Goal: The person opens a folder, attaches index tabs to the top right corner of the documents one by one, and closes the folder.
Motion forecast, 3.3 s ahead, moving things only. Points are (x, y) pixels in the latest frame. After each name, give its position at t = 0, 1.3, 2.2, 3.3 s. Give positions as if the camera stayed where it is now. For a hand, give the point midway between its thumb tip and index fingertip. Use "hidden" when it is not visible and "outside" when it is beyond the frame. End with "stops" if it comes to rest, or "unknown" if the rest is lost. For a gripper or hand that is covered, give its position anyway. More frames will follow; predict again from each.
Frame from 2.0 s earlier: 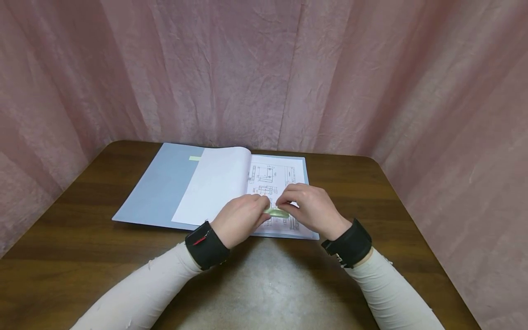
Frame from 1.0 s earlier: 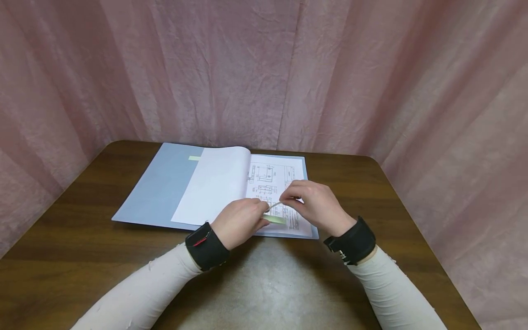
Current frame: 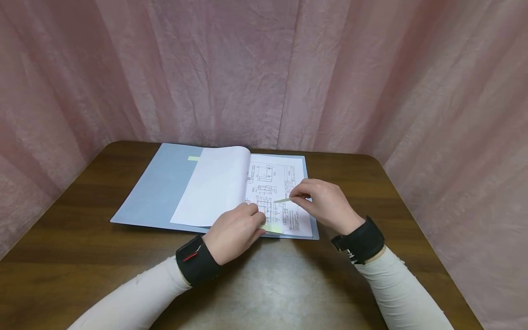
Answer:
pad of light green index tabs: (269, 227) (266, 249) stops
left hand: (261, 230) (256, 249) (259, 247) (262, 216)

